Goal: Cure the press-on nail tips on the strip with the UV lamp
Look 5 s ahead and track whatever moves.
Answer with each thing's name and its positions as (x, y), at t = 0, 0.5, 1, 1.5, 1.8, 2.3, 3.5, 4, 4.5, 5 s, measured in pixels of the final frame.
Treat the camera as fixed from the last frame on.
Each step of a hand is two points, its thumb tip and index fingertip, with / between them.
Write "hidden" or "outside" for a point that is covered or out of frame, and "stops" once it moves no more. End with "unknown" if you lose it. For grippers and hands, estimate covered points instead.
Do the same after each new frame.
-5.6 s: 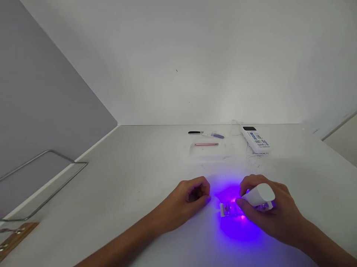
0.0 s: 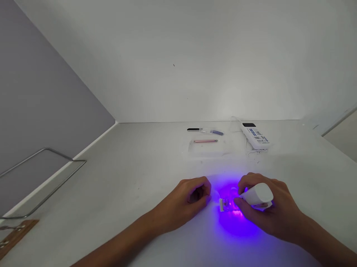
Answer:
left hand: (207, 198)/(205, 202) (206, 199)/(204, 202) (206, 199)/(204, 203) (205, 199)/(204, 200) (202, 200)/(204, 197) (204, 204)/(203, 203) (202, 202)/(205, 206) (198, 205)/(209, 204) stops

